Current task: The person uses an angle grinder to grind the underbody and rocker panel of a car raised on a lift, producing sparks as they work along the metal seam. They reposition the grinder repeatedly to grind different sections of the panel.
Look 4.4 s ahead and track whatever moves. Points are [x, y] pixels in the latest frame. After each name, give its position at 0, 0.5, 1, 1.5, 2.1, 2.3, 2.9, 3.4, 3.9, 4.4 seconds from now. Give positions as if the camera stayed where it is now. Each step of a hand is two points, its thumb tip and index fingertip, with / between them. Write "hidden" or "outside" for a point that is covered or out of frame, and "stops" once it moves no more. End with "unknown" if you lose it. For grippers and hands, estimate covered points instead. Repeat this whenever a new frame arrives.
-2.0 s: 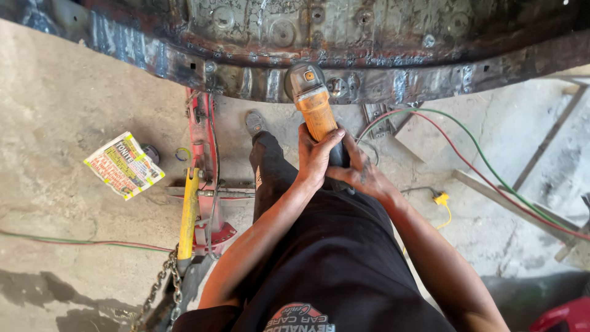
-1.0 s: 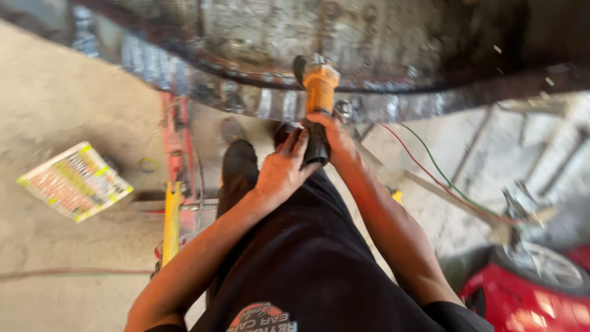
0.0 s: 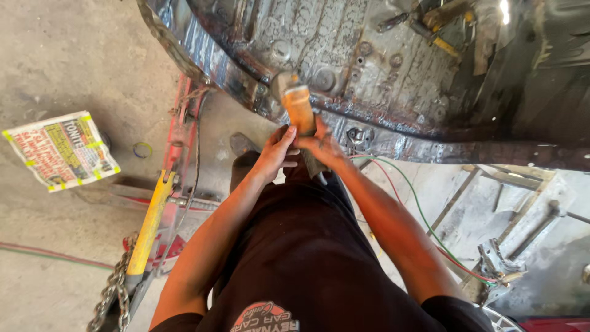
left hand: [293, 127]/[297, 129] [308, 112]/[306, 111] [313, 109]/[313, 108] [313, 107]/[312, 102] [317, 104]/[312, 105] [316, 103]/[317, 103] [316, 108]/[316, 105] [318, 114]/[312, 111] stops
right hand: [289, 137]/[297, 116] [284, 144]/[295, 102] [290, 142]/[301, 101] [291, 141]/[299, 95] [297, 141]/[304, 99] [295, 138]/[303, 100] [298, 143]/[304, 101] [297, 148]/[303, 104] [296, 148]/[299, 103] [299, 147]/[304, 100]

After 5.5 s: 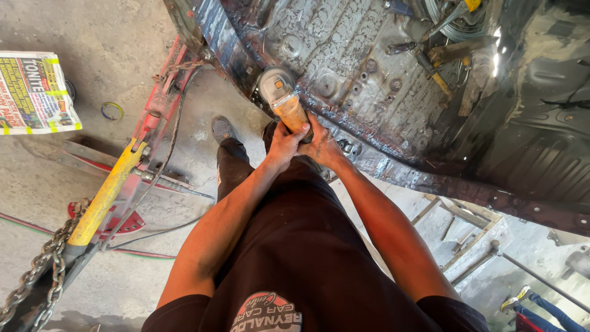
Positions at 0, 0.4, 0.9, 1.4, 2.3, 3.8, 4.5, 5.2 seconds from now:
left hand: [311, 116]/[305, 110] [311, 118]/[306, 112] [310, 115]/[307, 111] [309, 116]/[302, 113] [308, 117]/[302, 115] [307, 118]/[302, 111] [304, 123]/[297, 118] [300, 123]/[294, 115]
right hand: [288, 146]/[300, 101] [288, 150]/[300, 105] [286, 145]/[300, 99] [287, 146]/[299, 103] [288, 147]/[297, 104] [290, 146]/[299, 106] [288, 150]/[294, 111] [281, 146]/[293, 112]

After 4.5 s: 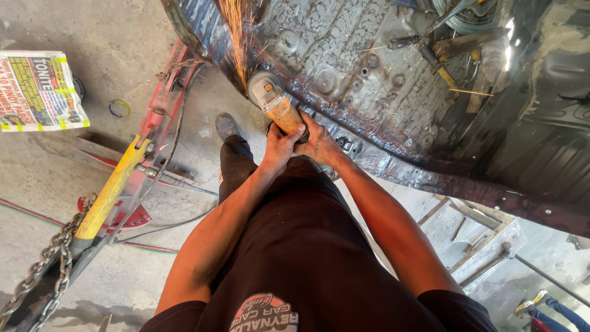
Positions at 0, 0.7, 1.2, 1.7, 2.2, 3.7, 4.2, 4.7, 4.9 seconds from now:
orange angle grinder: [284, 114] [284, 111] [273, 100] [251, 87] [247, 83] [246, 94] [231, 84] [231, 84] [227, 77]
left hand: [304, 120]/[297, 115] [299, 120]/[294, 112] [287, 108]/[285, 105] [262, 95]/[255, 92] [258, 94]/[251, 87] [257, 106]/[243, 106] [243, 96]/[228, 93] [242, 98]/[227, 94] [238, 95]/[220, 89]
right hand: [287, 148]/[294, 108] [281, 143]/[293, 108] [272, 131]/[283, 98] [250, 113]/[255, 80] [243, 113]/[253, 80] [248, 124]/[249, 100] [236, 116]/[237, 91] [230, 115]/[234, 95] [226, 112]/[233, 87]

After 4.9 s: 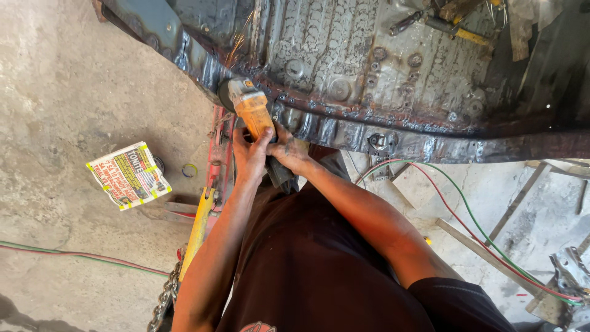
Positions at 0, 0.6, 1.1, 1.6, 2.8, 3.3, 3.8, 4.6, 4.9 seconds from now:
orange angle grinder: [256, 118] [241, 117] [236, 120] [228, 119] [226, 112] stops
left hand: [269, 129]/[255, 129] [254, 131]/[233, 121] [248, 129]/[229, 123] [241, 133]/[221, 122] [239, 128]/[219, 120] stops
right hand: [263, 147]/[264, 124] [244, 148]/[248, 129] [235, 146]/[239, 120] [224, 152]/[234, 117] [223, 147]/[230, 117] [222, 150]/[228, 111] [220, 146]/[230, 105] [219, 149]/[232, 108] [221, 146]/[229, 110]

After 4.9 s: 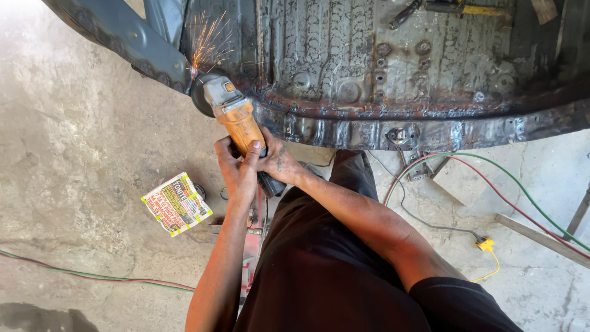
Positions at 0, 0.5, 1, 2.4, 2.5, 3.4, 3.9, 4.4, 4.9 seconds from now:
orange angle grinder: [242, 129] [241, 110] [244, 108] [250, 124] [249, 122] [254, 107] [250, 113] [262, 122] [257, 112]
left hand: [256, 143]/[238, 137] [254, 125]/[239, 120] [257, 120]/[238, 117] [257, 135]/[245, 130] [257, 134]/[246, 130] [252, 117]/[253, 119] [255, 125]/[248, 123] [265, 133]/[262, 129] [259, 119]/[262, 123]
right hand: [244, 163]/[248, 130] [244, 146]/[250, 110] [249, 140]/[249, 111] [251, 153]/[253, 130] [251, 149]/[251, 133] [263, 120]/[254, 123] [266, 126]/[251, 122] [275, 137]/[264, 137] [268, 124]/[259, 127]

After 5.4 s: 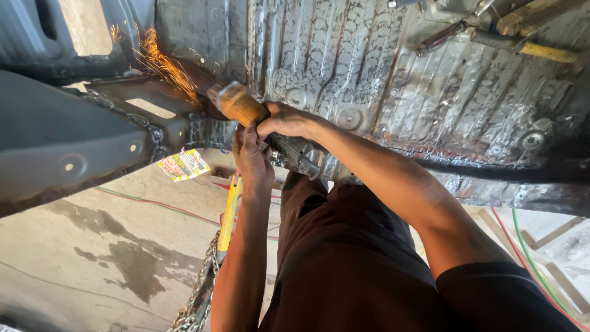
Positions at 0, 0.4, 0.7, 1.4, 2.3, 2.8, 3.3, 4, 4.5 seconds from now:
orange angle grinder: [246, 110] [234, 109] [262, 112] [278, 117] [281, 136] [286, 134] [280, 123] [278, 134] [277, 136]
left hand: [249, 123]/[250, 119] [239, 127]/[233, 116] [267, 128]/[270, 124] [287, 130]/[288, 123] [290, 147]/[291, 140] [295, 148]/[292, 137] [287, 137]/[285, 127] [288, 149]/[282, 136] [288, 152]/[280, 134]
right hand: [260, 136]/[250, 123] [251, 136]/[243, 117] [277, 141]/[274, 120] [295, 148]/[296, 118] [292, 170]/[297, 130] [290, 168]/[300, 131] [282, 156]/[290, 124] [280, 170]/[294, 131] [280, 170]/[295, 130]

